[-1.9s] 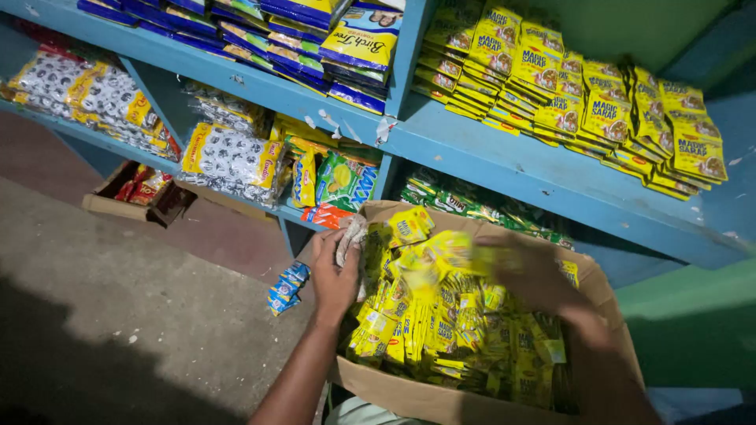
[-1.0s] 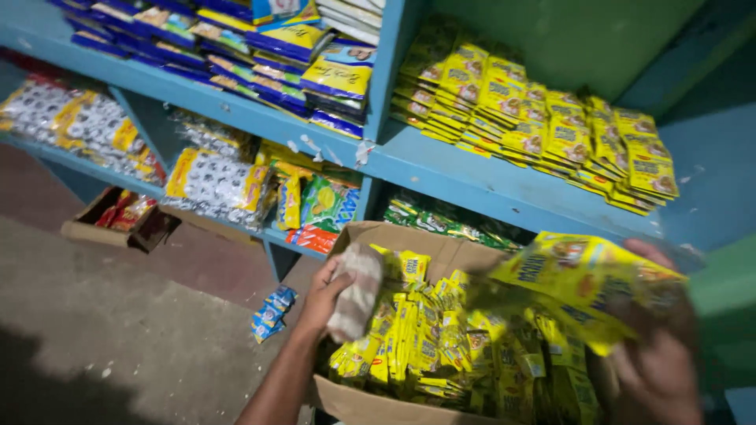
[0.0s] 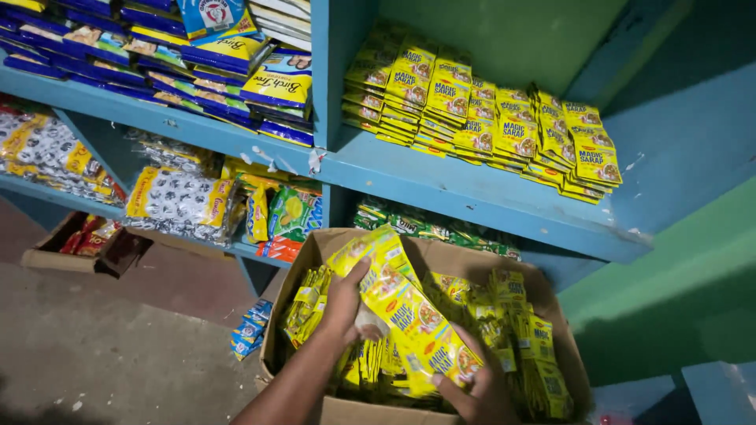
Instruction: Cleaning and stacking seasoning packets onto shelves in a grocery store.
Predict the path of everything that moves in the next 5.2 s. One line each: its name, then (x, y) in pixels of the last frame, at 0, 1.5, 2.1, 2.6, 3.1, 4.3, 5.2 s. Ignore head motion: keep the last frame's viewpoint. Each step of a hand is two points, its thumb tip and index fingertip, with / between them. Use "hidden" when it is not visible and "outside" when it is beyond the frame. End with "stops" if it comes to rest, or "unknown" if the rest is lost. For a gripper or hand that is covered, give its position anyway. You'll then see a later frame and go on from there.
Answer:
strip of yellow Magic Sarap seasoning packets: (404, 309) (446, 274) (442, 296) (456, 298) (449, 276) (430, 272) (416, 312)
whitish wiping cloth: (370, 321) hidden hidden (378, 343) (381, 261) (431, 292) (415, 266)
left hand: (358, 263)/(378, 267) (434, 297)/(440, 277) (438, 325)/(438, 315) (425, 345)/(417, 342) (390, 264)/(390, 236) (429, 303)/(446, 283) (416, 285)/(425, 257)
right hand: (444, 385)/(452, 334) (523, 339)/(509, 314) (452, 265)/(439, 261) (485, 246)/(477, 244) (476, 252)/(479, 245) (477, 259)/(422, 248) (442, 269)/(400, 267)

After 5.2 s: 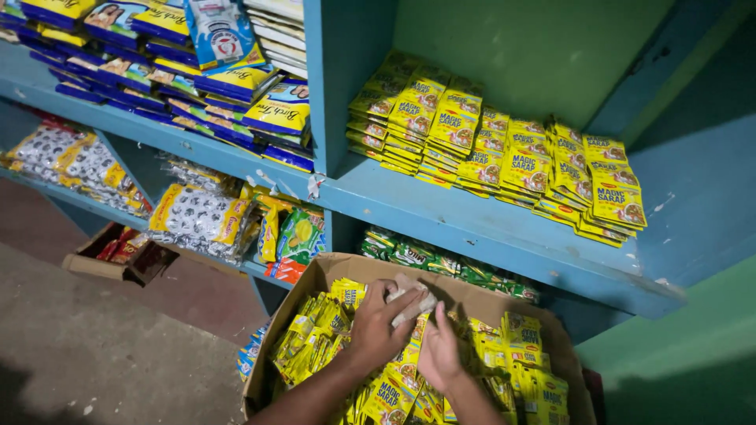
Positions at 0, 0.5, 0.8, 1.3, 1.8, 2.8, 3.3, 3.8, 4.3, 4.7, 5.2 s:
strip of yellow Magic Sarap seasoning packets: (411, 348) (432, 304) (411, 327) (444, 296) (451, 295) (425, 311) (433, 304) (421, 286) (411, 296) (415, 315) (415, 317)
whitish wiping cloth: (410, 300) (421, 313) (400, 296) (433, 327) (439, 333) (373, 285) (386, 296) (381, 300) (378, 294) (375, 285) (403, 311)
left hand: (410, 320)/(421, 291) (420, 326)/(437, 316) (401, 304)/(403, 278) (436, 346)/(440, 318) (434, 350)/(444, 326) (376, 278)/(370, 264) (384, 285)/(387, 276) (395, 294)/(392, 261) (391, 293)/(388, 267) (385, 288)/(378, 261) (401, 313)/(414, 289)
right hand: (441, 305)/(399, 298) (459, 294)/(407, 286) (400, 323)/(394, 319) (464, 293)/(412, 290) (475, 291)/(433, 281) (454, 293)/(427, 281) (436, 310)/(427, 301) (419, 319)/(419, 304) (408, 318)/(403, 315) (438, 299)/(430, 293) (451, 295)/(421, 278)

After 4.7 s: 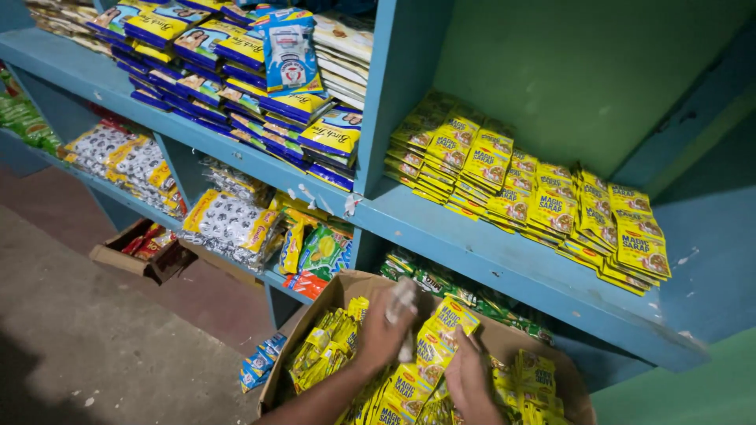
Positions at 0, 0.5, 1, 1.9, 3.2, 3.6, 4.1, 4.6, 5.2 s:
strip of yellow Magic Sarap seasoning packets: (435, 345) (435, 346) (456, 326) (467, 320) (442, 346) (448, 336) (428, 352) (439, 346) (422, 360)
whitish wiping cloth: (402, 309) (426, 338) (449, 356) (450, 363) (409, 331) (401, 359) (402, 350) (419, 322) (416, 321)
left hand: (411, 314)/(406, 287) (425, 339)/(439, 318) (445, 374)/(460, 351) (449, 375)/(465, 355) (408, 320)/(413, 308) (431, 355)/(433, 335) (420, 348)/(421, 328) (424, 331)/(415, 309) (426, 349)/(444, 328)
right hand: (460, 332)/(451, 325) (474, 328)/(443, 309) (493, 332)/(460, 324) (492, 332)/(469, 316) (483, 333)/(463, 306) (458, 339)/(475, 303) (443, 332)/(434, 332) (481, 323)/(473, 326) (482, 332)/(446, 323)

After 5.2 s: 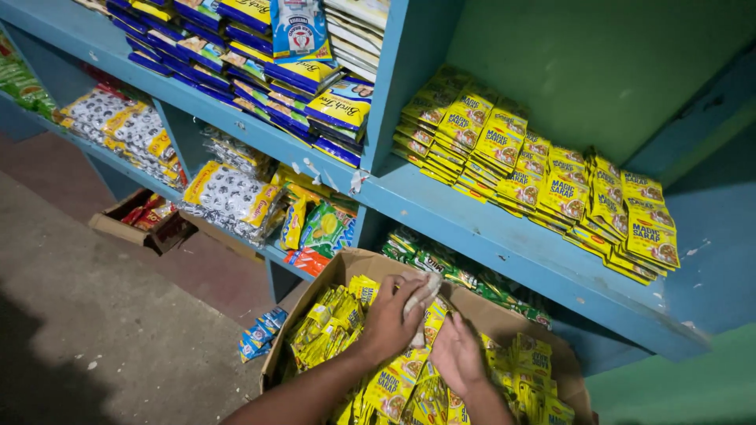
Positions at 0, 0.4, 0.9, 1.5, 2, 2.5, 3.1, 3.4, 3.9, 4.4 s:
strip of yellow Magic Sarap seasoning packets: (423, 336) (467, 305) (463, 307) (419, 350) (450, 326) (462, 318) (437, 327) (452, 326) (448, 326) (427, 347)
whitish wiping cloth: (421, 299) (444, 324) (434, 321) (434, 301) (415, 296) (409, 333) (407, 321) (408, 284) (436, 311) (432, 306)
left hand: (429, 327)/(449, 307) (434, 335)/(453, 320) (434, 338)/(450, 326) (426, 325)/(447, 301) (411, 293)/(421, 279) (434, 335)/(439, 315) (426, 323)/(432, 303) (411, 293)/(405, 268) (435, 330)/(448, 312) (427, 331)/(444, 313)
right hand: (484, 312)/(449, 302) (501, 311)/(471, 297) (493, 309)/(467, 290) (466, 312)/(426, 296) (502, 305)/(460, 287) (509, 308)/(476, 278) (463, 311)/(450, 299) (491, 306)/(479, 293) (499, 304)/(451, 287) (465, 311)/(423, 304)

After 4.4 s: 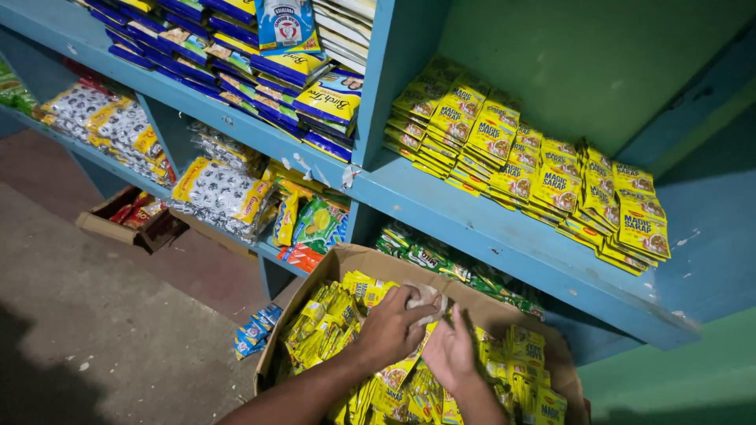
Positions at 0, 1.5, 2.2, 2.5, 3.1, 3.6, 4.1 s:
strip of yellow Magic Sarap seasoning packets: (419, 342) (421, 325) (451, 308) (453, 300) (413, 347) (466, 299) (459, 314)
whitish wiping cloth: (424, 301) (425, 299) (423, 307) (438, 327) (424, 298) (440, 322) (402, 334)
left hand: (419, 326)/(436, 308) (418, 323)/(433, 308) (418, 325)/(431, 313) (435, 346)/(447, 337) (415, 319)/(431, 300) (430, 341)/(442, 341) (429, 338)/(429, 324)
right hand: (457, 305)/(415, 299) (454, 302)/(422, 295) (506, 299)/(456, 275) (493, 300)/(450, 282) (446, 309)/(400, 306) (495, 297)/(468, 280) (512, 300)/(502, 301)

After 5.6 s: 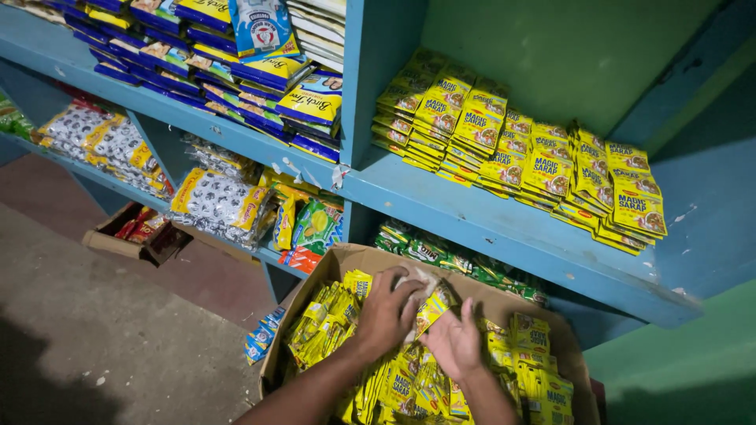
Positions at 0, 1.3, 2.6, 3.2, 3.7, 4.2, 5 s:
strip of yellow Magic Sarap seasoning packets: (432, 312) (448, 293) (453, 298) (456, 306) (446, 304) (444, 314) (432, 318)
whitish wiping cloth: (417, 289) (431, 312) (426, 298) (397, 326) (392, 323) (394, 334) (385, 310)
left hand: (416, 302)/(421, 284) (430, 323)/(443, 321) (421, 318)/(435, 304) (423, 316)/(430, 298) (423, 320)/(432, 300) (432, 310)/(424, 302) (391, 296)/(393, 279)
right hand: (471, 299)/(418, 292) (496, 295)/(456, 276) (497, 290)/(450, 273) (520, 299)/(455, 279) (504, 301)/(459, 284) (492, 311)/(447, 289) (471, 291)/(431, 290)

